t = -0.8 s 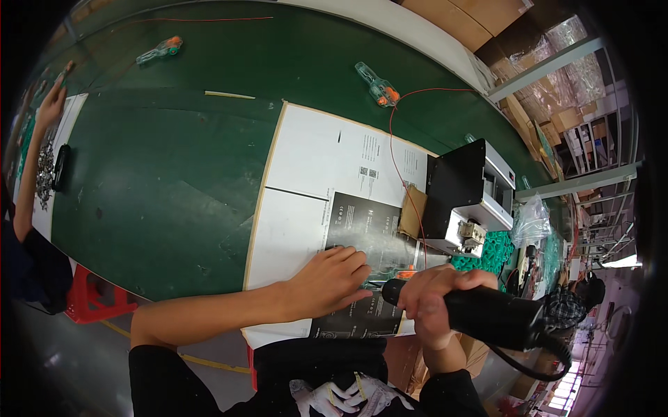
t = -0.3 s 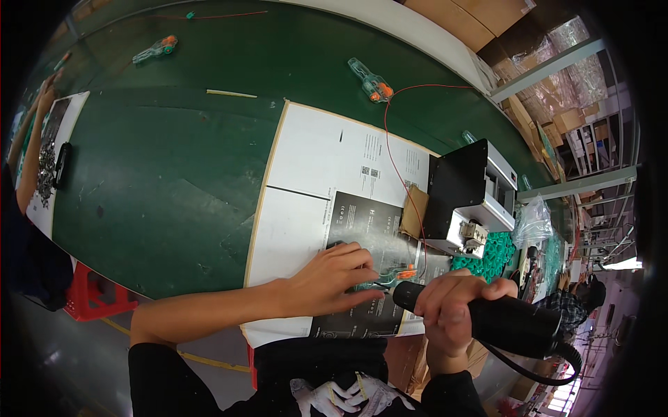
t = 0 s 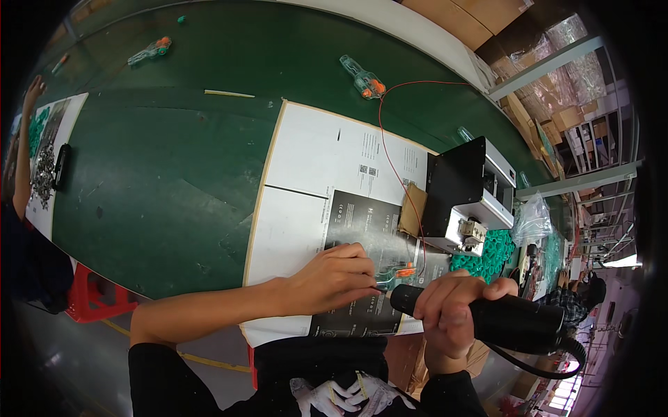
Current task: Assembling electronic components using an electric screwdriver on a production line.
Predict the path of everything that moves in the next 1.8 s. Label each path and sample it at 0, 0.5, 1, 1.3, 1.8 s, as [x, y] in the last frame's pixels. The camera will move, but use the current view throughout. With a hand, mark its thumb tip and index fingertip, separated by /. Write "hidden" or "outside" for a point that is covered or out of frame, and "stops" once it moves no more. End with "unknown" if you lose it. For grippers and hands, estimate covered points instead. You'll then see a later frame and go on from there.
black electric screwdriver: [486, 317] [466, 317] [452, 318] [527, 327] [542, 315]
clear teal toy gun with orange parts: [382, 276] [382, 276] [379, 279] [363, 222] [212, 50]
left hand: [371, 300]/[373, 285] [363, 300]/[370, 274] [365, 297]/[358, 280] [329, 229]/[334, 214] [250, 52]/[268, 31]
right hand: [461, 317]/[491, 283] [425, 310]/[461, 289] [395, 300]/[432, 295] [511, 332]/[534, 305] [527, 306]/[548, 288]

